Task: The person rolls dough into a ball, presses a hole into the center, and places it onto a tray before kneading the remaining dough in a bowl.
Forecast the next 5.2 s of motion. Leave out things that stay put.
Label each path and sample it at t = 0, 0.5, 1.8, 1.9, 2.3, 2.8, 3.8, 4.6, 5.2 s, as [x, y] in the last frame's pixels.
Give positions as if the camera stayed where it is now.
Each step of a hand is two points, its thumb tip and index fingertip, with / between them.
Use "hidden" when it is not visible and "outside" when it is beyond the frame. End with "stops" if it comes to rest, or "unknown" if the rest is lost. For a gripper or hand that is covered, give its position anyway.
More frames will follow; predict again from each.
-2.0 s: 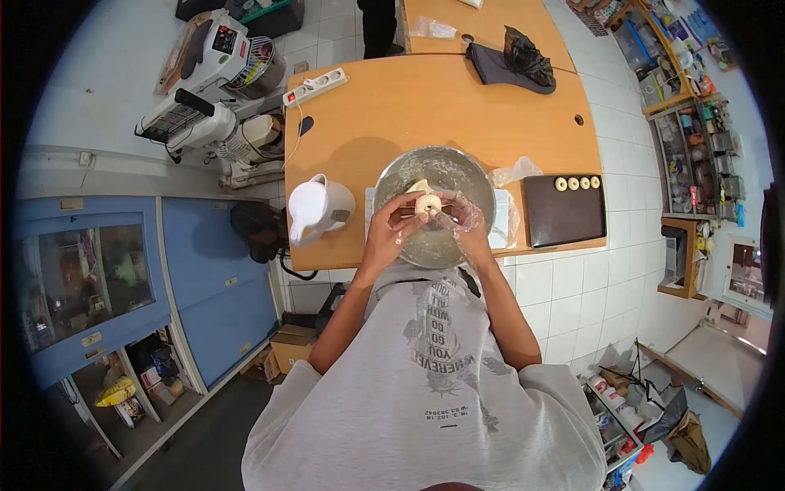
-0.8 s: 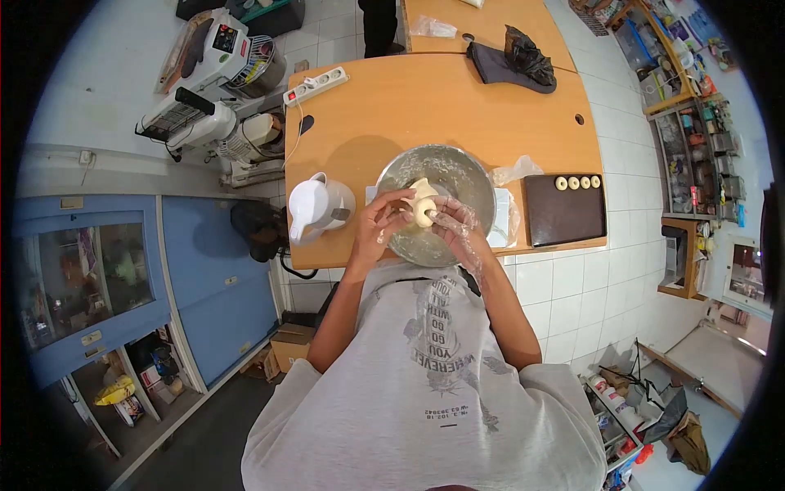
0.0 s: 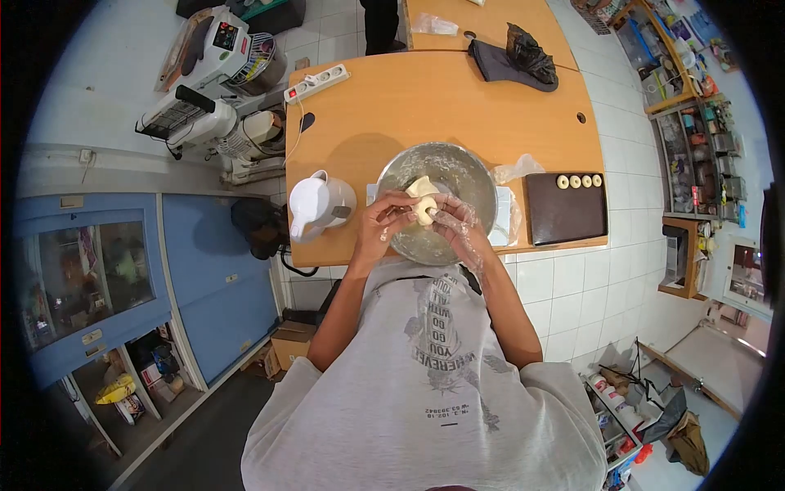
left hand: [414, 216]/[415, 201] [413, 214]/[415, 201] [425, 212]/[424, 193] [425, 211]/[423, 190] [419, 207]/[415, 183] [419, 203]/[418, 188] [420, 208]/[420, 192] [424, 212]/[424, 196] [425, 223]/[425, 198]

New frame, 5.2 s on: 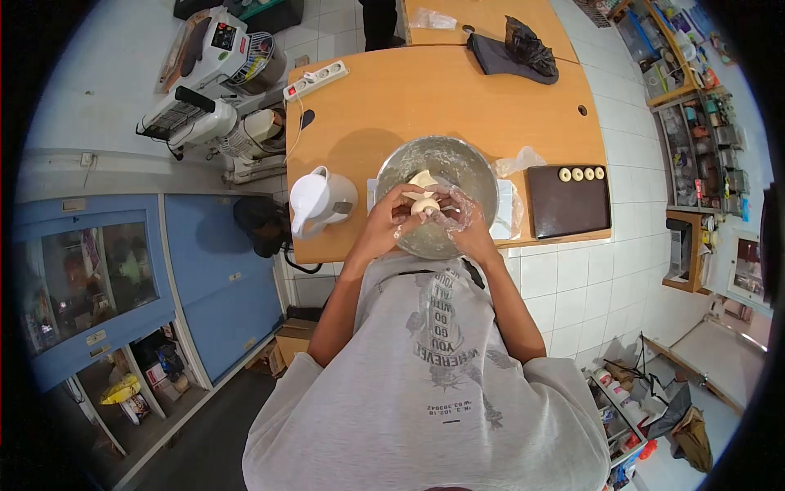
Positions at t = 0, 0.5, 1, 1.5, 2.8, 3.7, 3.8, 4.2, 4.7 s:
left hand: [425, 217]/[425, 191] [423, 215]/[424, 191] [424, 207]/[423, 196] [414, 195]/[416, 187] [416, 196]/[420, 196] [423, 200]/[419, 184] stops
right hand: [431, 211]/[430, 188] [433, 212]/[430, 194] [436, 206]/[434, 191] [438, 202]/[438, 185] [439, 201]/[435, 192] [431, 206]/[430, 186] [432, 203]/[431, 181] [431, 211]/[427, 190] [438, 195]/[433, 183]

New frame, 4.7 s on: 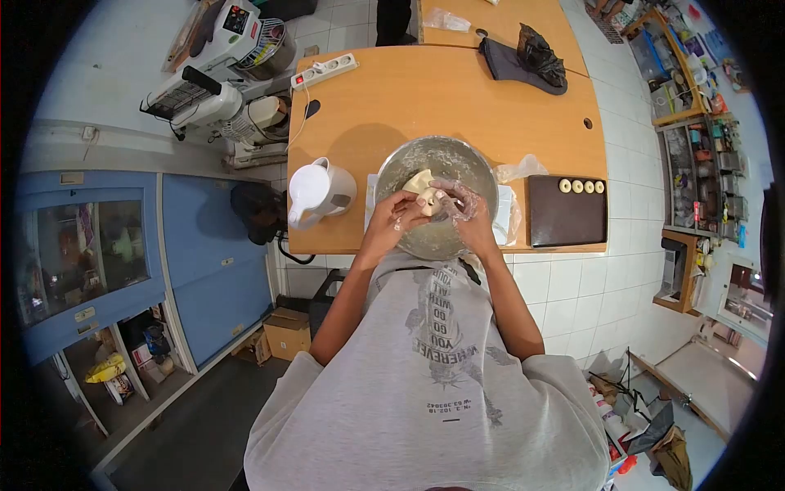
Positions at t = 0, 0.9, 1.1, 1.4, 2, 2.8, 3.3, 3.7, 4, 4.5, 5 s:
small dough ring: [430, 201] [427, 201] [429, 201] [432, 203] [486, 210] [571, 199] [555, 192] [554, 185] stops
left hand: [422, 201]/[424, 196] [411, 191]/[422, 193] [407, 190]/[419, 191] [419, 196]/[424, 189] [480, 211]/[479, 203] [566, 202]/[561, 196] [552, 196]/[547, 188] [553, 186]/[547, 181] [552, 186]/[545, 181] [550, 202]/[541, 196] [552, 201]/[550, 196]
right hand: [439, 195]/[435, 183] [444, 192]/[438, 183] [446, 192]/[439, 181] [448, 196]/[441, 188] [501, 209]/[499, 197] [580, 201]/[578, 194] [563, 191]/[564, 184] [560, 185]/[559, 177] [560, 184]/[560, 176] [576, 201]/[577, 196] [570, 192]/[568, 188]

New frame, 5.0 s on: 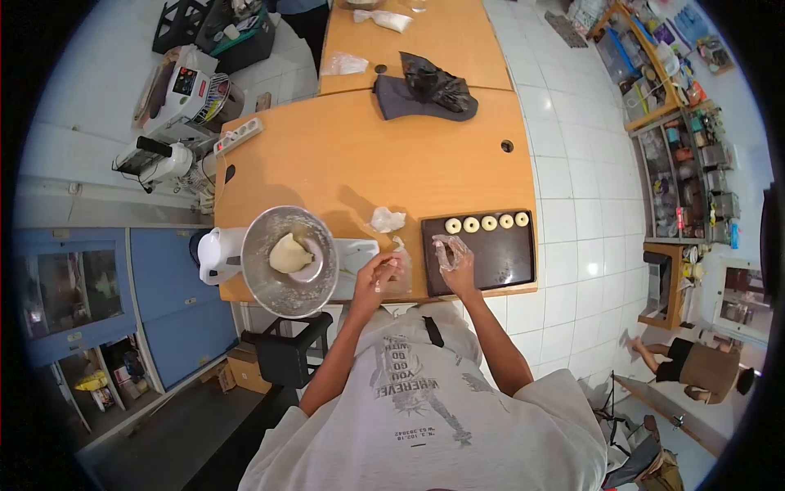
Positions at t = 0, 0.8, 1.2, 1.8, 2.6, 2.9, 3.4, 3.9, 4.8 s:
large lump of dough: [290, 254] [285, 253] [296, 250] [290, 255] [307, 267] [303, 262] [300, 251] [304, 262] [306, 249]
steel mixing bowl: [290, 261] [301, 259] [304, 259] [304, 257] [305, 256] [308, 259] [307, 256] stops
left hand: [393, 260]/[399, 253] [252, 240]/[245, 223] [256, 240]/[252, 221] stops
right hand: [440, 241]/[438, 236] [266, 250]/[278, 232] [275, 248]/[289, 231] [273, 249]/[283, 234] [272, 264]/[283, 251] [276, 259]/[283, 247] [293, 238]/[301, 229] [277, 224]/[300, 235] [287, 227]/[299, 230]

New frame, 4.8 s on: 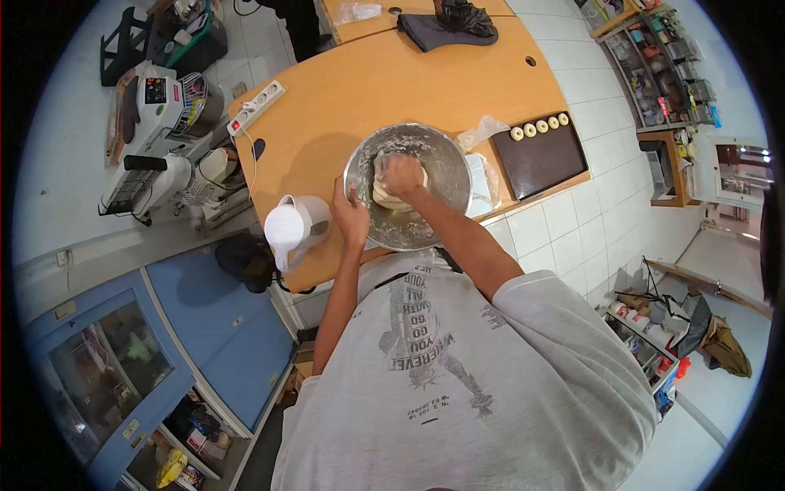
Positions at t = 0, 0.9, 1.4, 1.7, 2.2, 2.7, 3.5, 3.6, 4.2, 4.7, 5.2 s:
large lump of dough: [395, 188] [398, 198] [395, 198] [397, 207] [400, 201] [397, 195] [406, 201] [400, 202] [399, 194] [400, 205] [405, 205]
left hand: [352, 182]/[349, 171] [351, 186]/[347, 168] [352, 190]/[349, 175] [352, 189]/[350, 177] [352, 189]/[349, 177] [353, 189]/[351, 176] [353, 190]/[349, 178] [353, 190]/[349, 177] [356, 192]/[350, 183] [354, 198]/[349, 191] [354, 200]/[348, 192]
right hand: [375, 166]/[386, 168] [387, 210]/[376, 182] [383, 201]/[387, 175] [386, 208]/[394, 199] [390, 205]/[391, 175] [384, 182]/[394, 173] [407, 209]/[407, 182] [390, 211]/[383, 181] [388, 196]/[389, 178] [387, 192]/[381, 184] [401, 203]/[398, 182]

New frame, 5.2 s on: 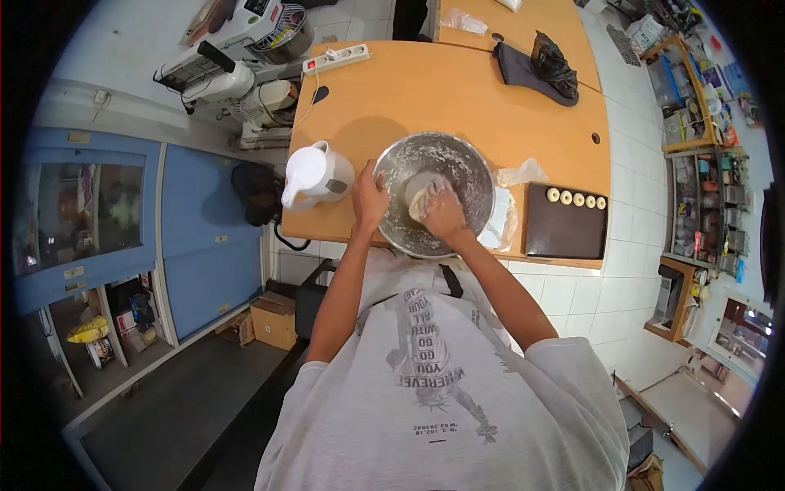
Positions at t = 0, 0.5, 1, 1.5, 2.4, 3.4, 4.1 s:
large lump of dough: [423, 204] [418, 204] [421, 220] [421, 201] [423, 200] [423, 204] [425, 195]
right hand: [420, 200]/[427, 181] [411, 181]/[420, 180] [419, 231]/[415, 196] [419, 198]/[413, 184] [413, 195]/[416, 176] [400, 209]/[407, 183] [403, 198]/[409, 172]

